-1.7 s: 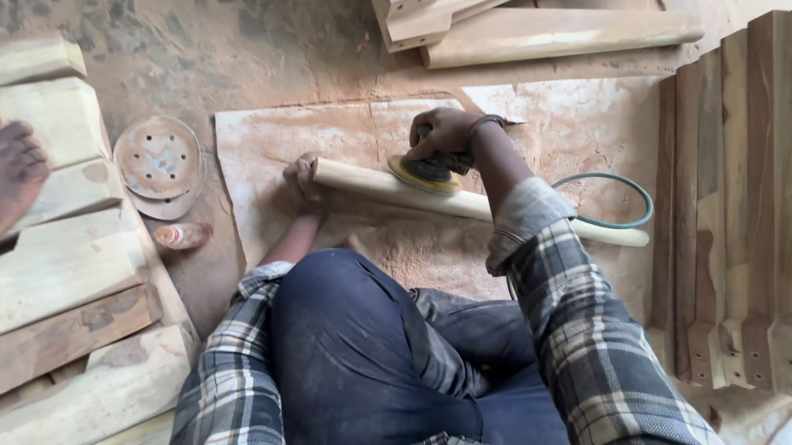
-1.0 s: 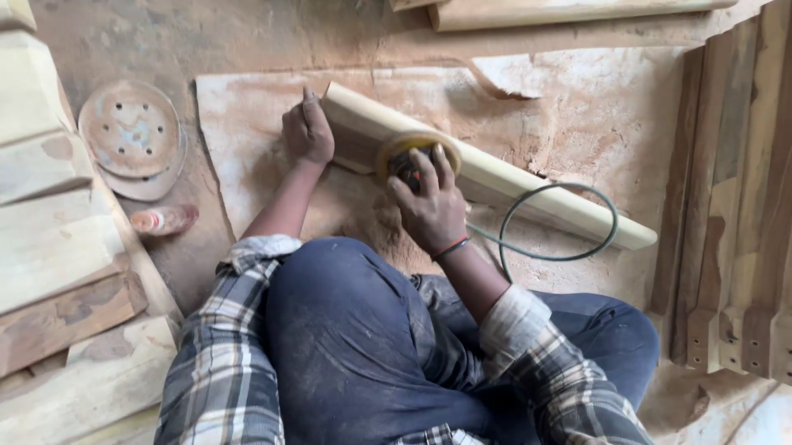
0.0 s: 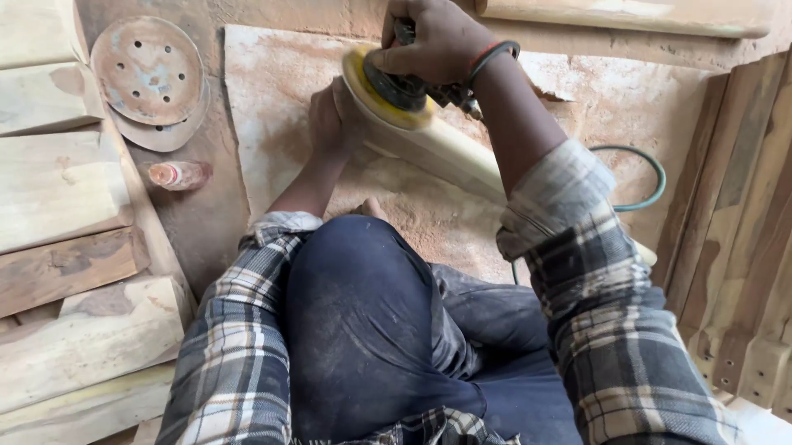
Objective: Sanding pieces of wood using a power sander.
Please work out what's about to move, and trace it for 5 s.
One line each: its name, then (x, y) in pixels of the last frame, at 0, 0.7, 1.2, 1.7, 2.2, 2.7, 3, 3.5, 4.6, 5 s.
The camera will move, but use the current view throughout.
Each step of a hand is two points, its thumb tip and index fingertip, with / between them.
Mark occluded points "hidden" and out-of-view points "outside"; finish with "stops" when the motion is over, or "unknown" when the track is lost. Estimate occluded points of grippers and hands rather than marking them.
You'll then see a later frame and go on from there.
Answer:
yellow and black power sander: (394, 84) (381, 61) (388, 93) (398, 101) (380, 64) (379, 63) (373, 65) (394, 82) (416, 114) (435, 134)
tapered wooden leg with dark side: (468, 161) (496, 161) (463, 163) (467, 174) (443, 158) (501, 156) (494, 155) (464, 160) (496, 176) (482, 194)
left hand: (342, 83)/(357, 86) (332, 67)/(358, 92) (333, 87)/(355, 93) (337, 96)/(342, 64) (335, 69)/(359, 94) (341, 76)/(357, 105) (351, 72)/(361, 92) (344, 91)/(358, 93) (338, 81)/(347, 107) (376, 137)/(354, 113)
right hand: (377, 74)/(393, 55) (381, 75)/(386, 62) (378, 65)/(392, 47) (388, 83)/(392, 72) (382, 66)/(391, 54) (352, 98)/(348, 84) (370, 78)/(370, 69) (375, 52)/(388, 40) (396, 138)/(394, 133) (427, 113)/(435, 99)

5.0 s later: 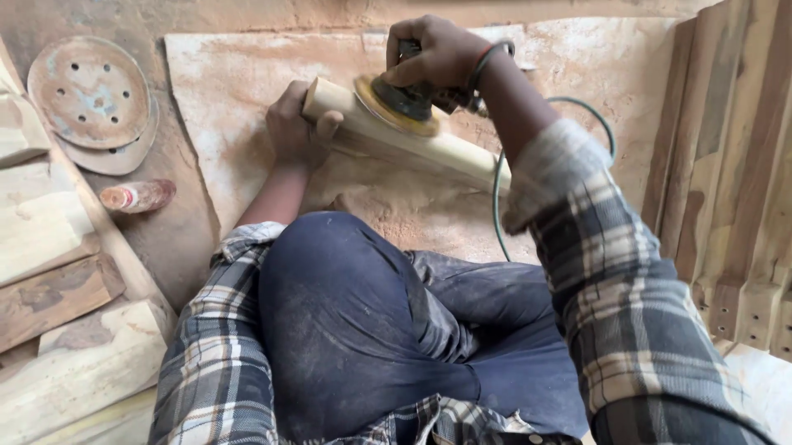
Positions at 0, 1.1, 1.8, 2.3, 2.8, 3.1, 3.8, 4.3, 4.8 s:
yellow and black power sander: (402, 99) (440, 143) (435, 141) (485, 159) (482, 135) (483, 135) (507, 161) (528, 192) (526, 189)
tapered wooden leg with dark side: (458, 153) (479, 163) (474, 177) (511, 164) (428, 134) (431, 137) (425, 149) (412, 149) (398, 167)
left hand: (340, 110)/(319, 90) (314, 62)/(309, 78) (312, 103)/(312, 111) (374, 127)/(343, 92) (357, 116)/(364, 105) (373, 125)/(377, 115) (401, 144)/(405, 134) (394, 162)/(392, 132) (382, 166)/(386, 159)
right hand: (391, 78)/(396, 63) (420, 167)/(420, 167) (424, 138)/(425, 120) (470, 180)/(473, 163) (475, 121)/(483, 105) (477, 125)/(484, 105) (502, 150)/(506, 137) (517, 208)/(528, 190) (523, 180)/(529, 169)

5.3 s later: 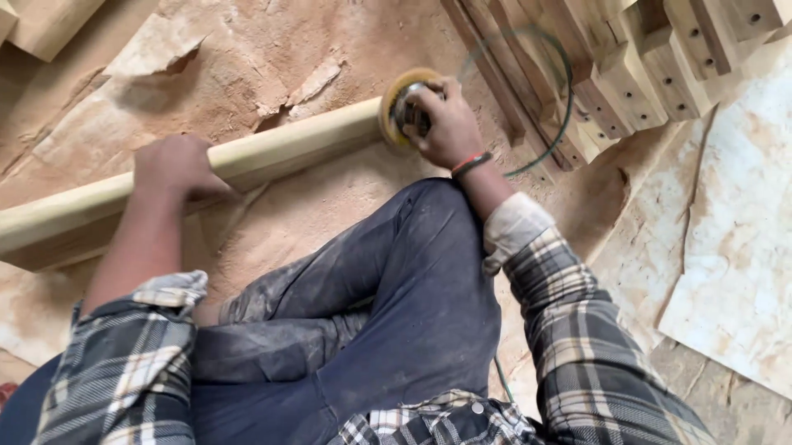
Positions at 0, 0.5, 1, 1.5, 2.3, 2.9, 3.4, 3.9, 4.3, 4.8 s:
yellow and black power sander: (415, 106) (436, 82) (438, 75) (419, 87) (435, 64) (299, 128) (140, 251) (280, 160) (82, 269) (186, 185)
tapered wooden leg with dark side: (229, 163) (234, 175) (239, 148) (225, 149) (241, 152) (256, 158) (236, 208) (200, 218) (185, 238) (168, 221)
left hand: (232, 198)/(206, 162) (218, 201)/(201, 190) (221, 170)/(205, 153) (208, 164)/(199, 148) (237, 188)/(212, 146) (112, 245)/(87, 223) (104, 275)/(54, 266) (102, 271)/(49, 270) (95, 271)/(59, 274) (90, 259)/(56, 264)
right hand: (409, 129)/(413, 94) (425, 77)/(430, 48) (432, 68)/(438, 45) (412, 109)/(415, 77) (433, 74)/(444, 40) (291, 125)/(287, 101) (109, 262)/(99, 221) (255, 171)/(259, 115) (58, 286)/(62, 232) (165, 199)/(168, 155)

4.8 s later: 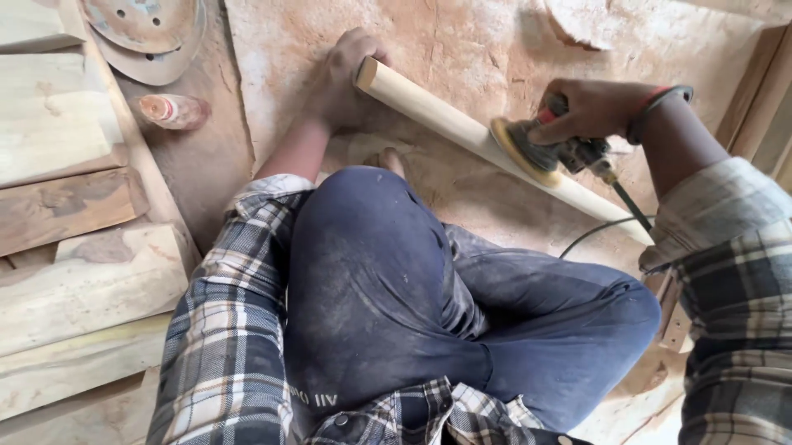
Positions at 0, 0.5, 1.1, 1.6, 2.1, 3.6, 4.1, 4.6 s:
yellow and black power sander: (538, 146) (510, 109) (467, 53) (523, 110) (582, 174) (614, 239) (642, 242) (645, 228)
tapered wooden leg with dark side: (495, 146) (483, 134) (481, 126) (480, 122) (502, 138) (492, 171) (514, 144) (499, 143)
left hand: (393, 89)/(380, 67) (403, 87)/(392, 51) (412, 89)/(387, 37) (418, 96)/(386, 29) (415, 107)/(391, 38) (478, 161)/(492, 151) (494, 155)/(512, 123) (489, 155)/(501, 133)

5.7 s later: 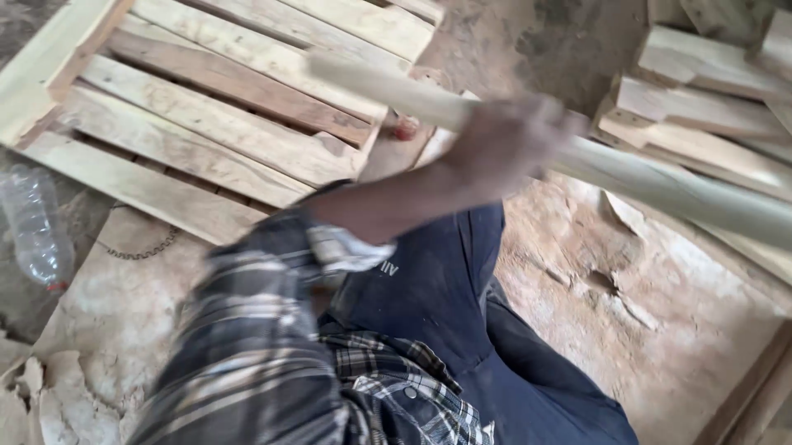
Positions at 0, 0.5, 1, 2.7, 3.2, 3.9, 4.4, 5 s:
tapered wooden leg with dark side: (569, 155) (184, 106) (227, 40) (50, 106) (61, 55) (81, 29) hidden hidden
pale tapered wooden leg: (715, 68) (715, 68) (715, 68) (715, 68) (715, 68) (715, 68) outside outside
left hand: (554, 144)/(565, 116) (166, 95)/(166, 80) unknown

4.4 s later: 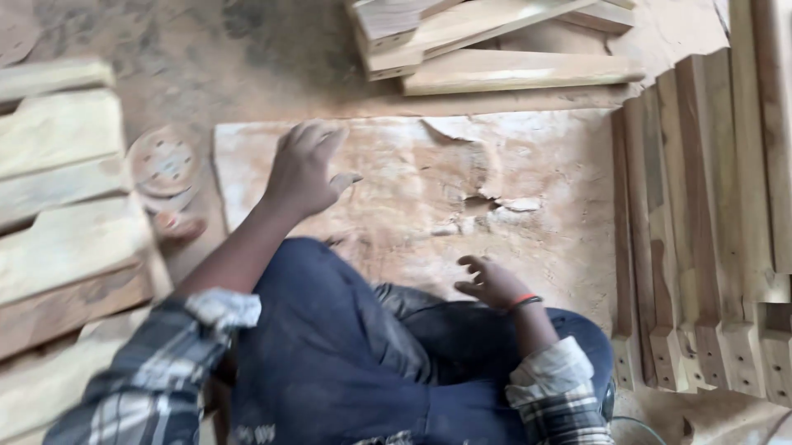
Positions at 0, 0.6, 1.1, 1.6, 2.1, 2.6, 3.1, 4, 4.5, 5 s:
yellow and black power sander: (608, 398) (608, 398) (608, 398) (608, 398) (608, 398) (608, 398) (608, 398) (623, 329) (613, 280) (611, 285)
pale tapered wooden leg: (344, 7) outside (459, 5) (498, 52) (453, 266) (457, 231) (421, 214) (443, 240) (428, 237) (434, 239)
left hand: (355, 179)/(343, 132) (417, 7)/outside (427, 75)/outside (469, 121)/(450, 105) (353, 427)/(346, 309) (307, 243)/(365, 169) (296, 203)/(344, 151) (410, 271)/(434, 211) (399, 257)/(422, 203) (395, 255)/(419, 204)
right hand: (457, 285)/(462, 262) (472, 276)/(471, 255) (462, 266)/(464, 249) (456, 260)/(462, 241) (505, 241)/(463, 222) (486, 245)/(469, 241) (478, 292)/(481, 268) (621, 330)/(652, 321) (609, 277)/(638, 274) (608, 282)/(638, 279)

